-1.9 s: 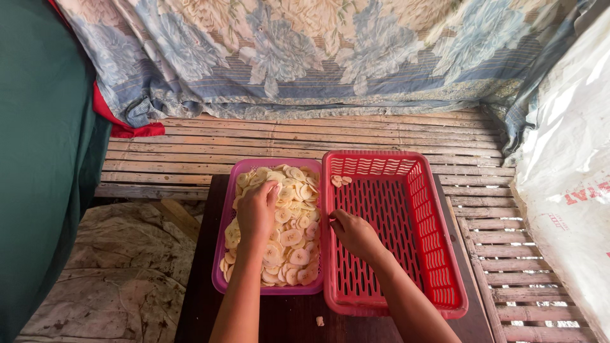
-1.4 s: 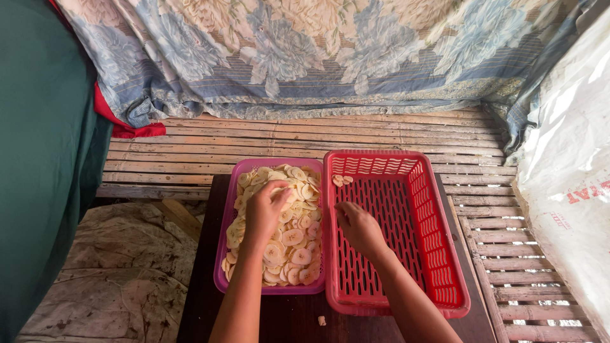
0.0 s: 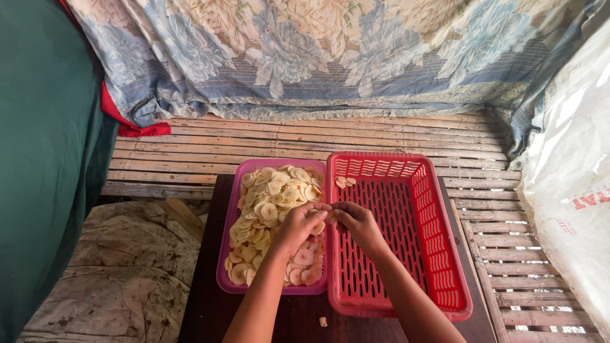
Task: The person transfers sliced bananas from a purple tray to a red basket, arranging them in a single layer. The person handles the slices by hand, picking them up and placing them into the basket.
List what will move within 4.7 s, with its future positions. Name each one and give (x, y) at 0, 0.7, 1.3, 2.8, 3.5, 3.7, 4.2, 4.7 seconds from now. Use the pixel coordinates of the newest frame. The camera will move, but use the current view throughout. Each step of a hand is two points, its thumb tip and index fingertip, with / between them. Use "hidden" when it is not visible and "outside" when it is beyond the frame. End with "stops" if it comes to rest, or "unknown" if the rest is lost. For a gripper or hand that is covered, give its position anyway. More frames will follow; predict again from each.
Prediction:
handful of banana slices: (317, 223) (320, 215) (320, 213) (319, 199) (326, 202) stops
banana slice: (331, 216) (355, 188) (343, 194) stops
left hand: (324, 211)/(330, 210) (321, 215)/(323, 204) (321, 215)/(322, 203) (321, 194)/(321, 190) (320, 201)/(322, 200) (322, 199)/(325, 200) (320, 203)/(320, 203) (326, 200)/(329, 199)
right hand: (337, 211)/(330, 209) (362, 187)/(361, 183) (351, 200)/(350, 193) (344, 198)/(342, 197) (350, 188)/(344, 185) (339, 195)/(333, 198) (351, 203)/(351, 197) (345, 192)/(340, 191)

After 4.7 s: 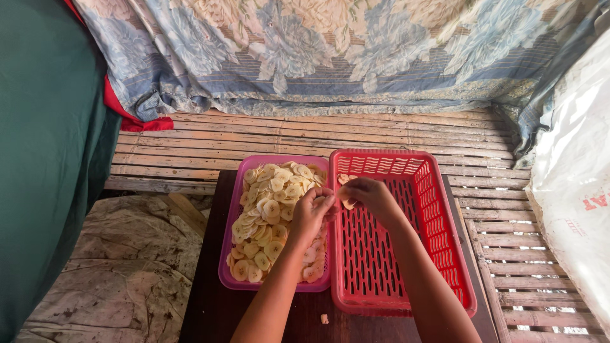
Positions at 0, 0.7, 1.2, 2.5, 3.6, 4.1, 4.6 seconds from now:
banana slice: hidden (323, 202) (343, 189) (355, 189) hidden (356, 188) (356, 188)
handful of banana slices: hidden hidden hidden (289, 190) (326, 202) (331, 208) (333, 209)
left hand: (331, 198)/(333, 196) (319, 195)/(329, 193) (329, 200)/(331, 185) (303, 201)/(298, 186) (321, 198)/(331, 196) (329, 208)/(336, 207) (329, 209)/(337, 205)
right hand: (349, 190)/(344, 188) (362, 189)/(365, 176) (351, 189)/(348, 187) (364, 189)/(363, 182) (345, 193)/(341, 188) (360, 183)/(360, 182) (367, 179)/(369, 171)

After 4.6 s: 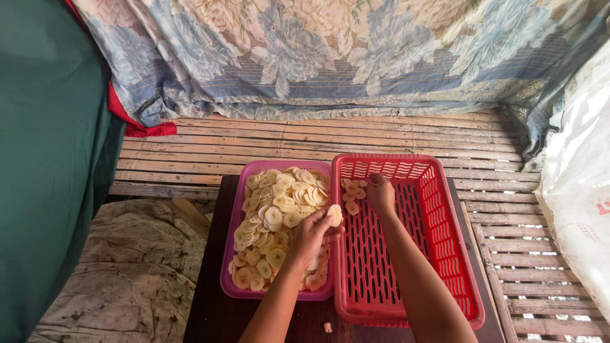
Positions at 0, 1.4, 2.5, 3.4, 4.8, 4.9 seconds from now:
banana slice: hidden (340, 207) (371, 179) hidden hidden hidden
right hand: (368, 183)/(371, 174) (337, 217)/(334, 203) (376, 180)/(374, 179) (347, 194)/(341, 192) (360, 180)/(362, 178) (359, 182)/(360, 179)

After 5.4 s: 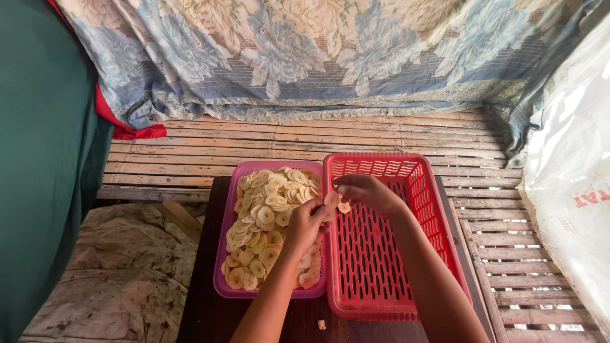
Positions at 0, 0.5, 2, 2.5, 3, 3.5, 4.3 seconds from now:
handful of banana slices: (328, 209) (330, 221) hidden hidden hidden hidden hidden
banana slice: (332, 199) (360, 189) stops
banana slice: hidden hidden hidden (343, 205) (343, 205) (376, 185) (366, 183)
left hand: (328, 207)/(332, 208) (330, 214)/(334, 210) (317, 229)/(318, 225) (316, 229)/(319, 219) (314, 226)/(319, 220) (315, 223)/(313, 211) (311, 215)/(313, 205)
right hand: (345, 187)/(337, 184) (366, 185)/(363, 183) (362, 193)/(363, 188) (341, 214)/(348, 200) (344, 212)/(350, 202) (380, 184)/(380, 180) (370, 179)/(371, 175)

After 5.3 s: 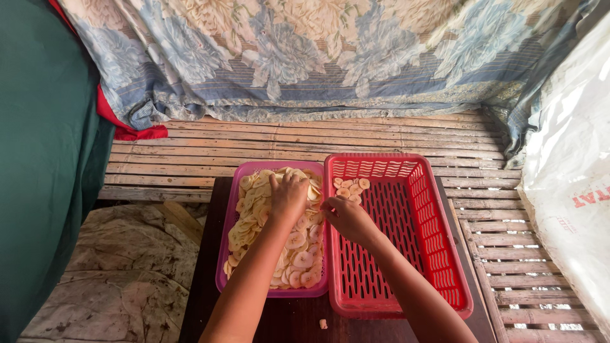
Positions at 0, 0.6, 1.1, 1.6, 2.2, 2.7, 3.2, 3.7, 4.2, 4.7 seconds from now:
handful of banana slices: (295, 178) (314, 193) (314, 182) (320, 206) (320, 211) (321, 213) (324, 217) (330, 219) (326, 225) (322, 224)
banana slice: hidden hidden hidden hidden (337, 193) (344, 191) (378, 186) (367, 195) stops
banana slice: hidden hidden hidden hidden hidden hidden hidden (336, 213) (334, 211) (368, 186)
left hand: (307, 203)/(303, 187) (317, 205)/(312, 193) (315, 188)/(316, 181) (330, 211)/(329, 207) (319, 200)/(321, 205) (320, 202)/(323, 208) (324, 208)/(325, 210) (330, 209)/(332, 212) (333, 209)/(332, 211) (317, 204)/(327, 207)
right hand: (324, 211)/(325, 209) (325, 211)/(325, 209) (327, 210)/(326, 206) (329, 195)/(325, 197) (343, 189)/(341, 191) (350, 188)/(345, 186) (383, 187)/(383, 183) (375, 190)/(379, 188) (336, 208)/(335, 211) (374, 187)/(372, 183)

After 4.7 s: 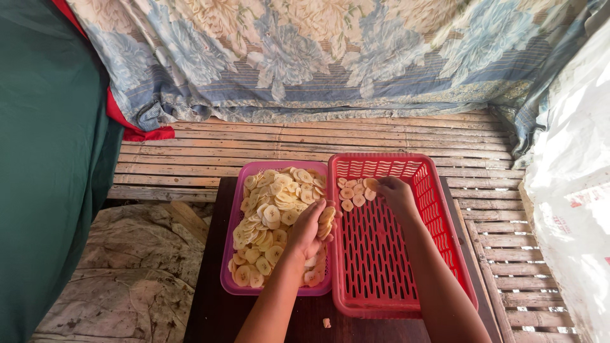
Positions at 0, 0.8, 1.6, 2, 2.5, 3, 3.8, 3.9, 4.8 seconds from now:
banana slice: hidden hidden hidden hidden hidden (338, 211) (338, 210) (337, 209) (345, 198)
left hand: (321, 202)/(332, 205) (330, 213)/(337, 205) (325, 202)/(341, 212) (326, 203)/(338, 212) (326, 209)/(338, 210) (329, 211)/(335, 208) (330, 207)/(332, 206) (331, 207)/(330, 204) (327, 204)/(329, 203)
right hand: (378, 185)/(376, 182) (378, 196)/(379, 191) (335, 217)/(330, 201) (339, 207)/(332, 200) (337, 208)/(334, 204) (358, 193)/(358, 192) (346, 197)/(339, 198) (342, 200)/(337, 204) (352, 195)/(347, 192)

